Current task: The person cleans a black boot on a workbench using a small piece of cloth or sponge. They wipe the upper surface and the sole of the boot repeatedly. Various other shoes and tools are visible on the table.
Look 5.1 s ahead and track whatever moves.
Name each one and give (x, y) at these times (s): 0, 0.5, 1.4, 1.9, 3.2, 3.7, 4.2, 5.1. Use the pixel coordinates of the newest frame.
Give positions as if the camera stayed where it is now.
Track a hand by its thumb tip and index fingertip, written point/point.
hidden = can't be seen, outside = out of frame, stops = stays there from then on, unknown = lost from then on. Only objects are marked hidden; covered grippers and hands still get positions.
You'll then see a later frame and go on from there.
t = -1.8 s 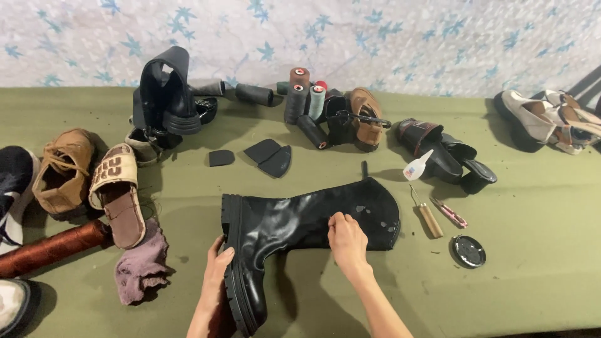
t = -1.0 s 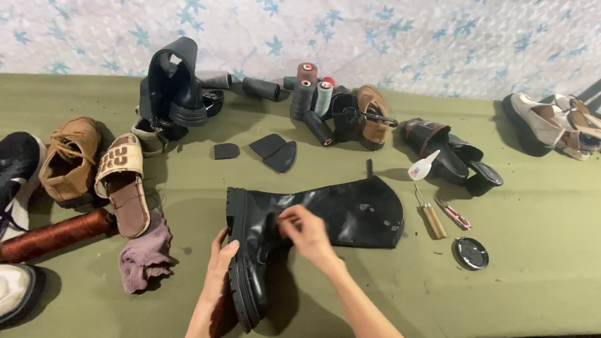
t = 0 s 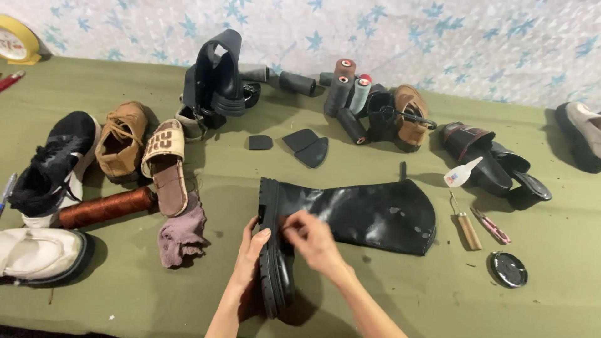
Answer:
small brown polishing sponge: (289, 230) (292, 226) (290, 210) (309, 207) (303, 195) (297, 196) (291, 197) (310, 201)
right hand: (287, 231)/(286, 230) (294, 225)/(293, 224) (291, 211)/(291, 209) (315, 207)/(309, 206) (306, 192)/(301, 189) (321, 197)/(314, 195) (295, 196)/(289, 193) (315, 198)/(309, 195)

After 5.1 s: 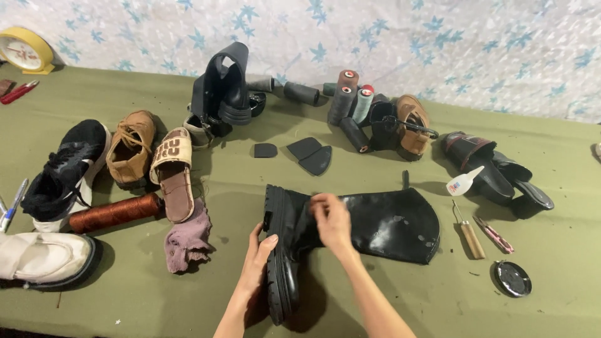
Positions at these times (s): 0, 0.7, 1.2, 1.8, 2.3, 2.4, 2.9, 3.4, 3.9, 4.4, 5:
small brown polishing sponge: (315, 207) (306, 218) (331, 215) (317, 230) (507, 272) (525, 281) (516, 279) (312, 228) (305, 226) (299, 223) (310, 234)
right hand: (320, 204)/(314, 201) (310, 218)/(303, 215) (337, 214)/(332, 213) (320, 229)/(316, 227) (518, 274)/(520, 268) (534, 284)/(528, 274) (530, 280)/(516, 274) (316, 231)/(312, 222) (310, 228)/(306, 223) (303, 223)/(297, 220) (314, 233)/(310, 230)

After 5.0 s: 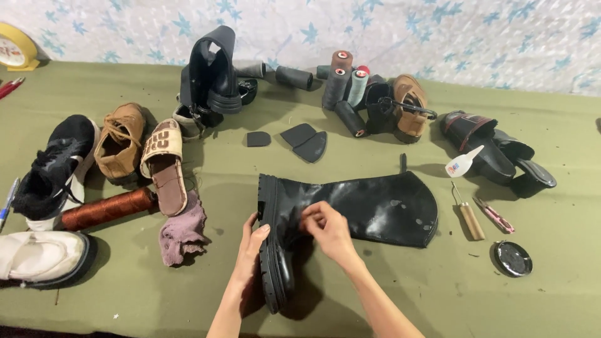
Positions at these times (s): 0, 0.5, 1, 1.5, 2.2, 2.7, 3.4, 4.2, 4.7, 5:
small brown polishing sponge: (306, 222) (308, 218) (329, 214) (326, 221) (345, 206) hidden hidden hidden (331, 215) (343, 223)
right hand: (310, 221)/(305, 217) (314, 220)/(307, 215) (336, 213)/(330, 211) (330, 221)/(324, 220) (351, 203)/(343, 201) (358, 196)/(346, 194) (355, 187)/(347, 185) (344, 188)/(337, 185) (339, 214)/(328, 214) (350, 223)/(342, 219)

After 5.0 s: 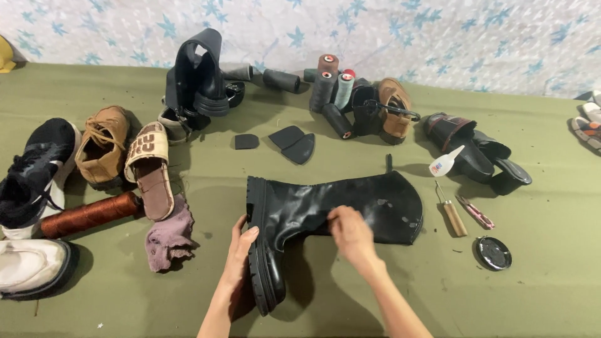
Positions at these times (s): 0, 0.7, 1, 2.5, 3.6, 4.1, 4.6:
small brown polishing sponge: (332, 223) (438, 242) (496, 252) (377, 227) hidden (359, 218) (384, 204)
left hand: (254, 230)/(247, 214) (251, 231)/(246, 215) (247, 233)/(265, 237) (251, 231)/(246, 218) (252, 229)/(253, 220) (251, 227)/(249, 217) (252, 227)/(243, 217)
right hand: (339, 223)/(331, 220) (386, 229)/(376, 225) (506, 256)/(505, 248) (383, 228)/(375, 223) (389, 226)/(380, 218) (364, 220)/(357, 216) (393, 204)/(386, 201)

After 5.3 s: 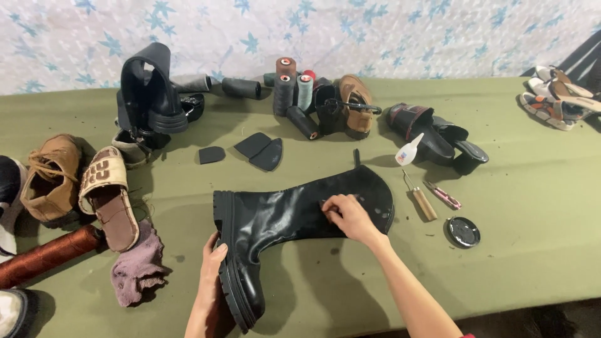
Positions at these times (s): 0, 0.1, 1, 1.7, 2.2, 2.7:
small brown polishing sponge: (328, 208) (355, 192) (333, 183) (336, 182) (347, 180) (346, 187)
left hand: (221, 246)/(217, 232) (224, 246)/(218, 231) (225, 246)/(219, 233) (223, 245)/(219, 232) (224, 248)/(218, 233) (225, 247)/(240, 252)
right hand: (333, 212)/(326, 212) (355, 200)/(346, 195) (340, 187)/(331, 187) (342, 184)/(334, 182) (356, 185)/(345, 182) (352, 185)/(344, 184)

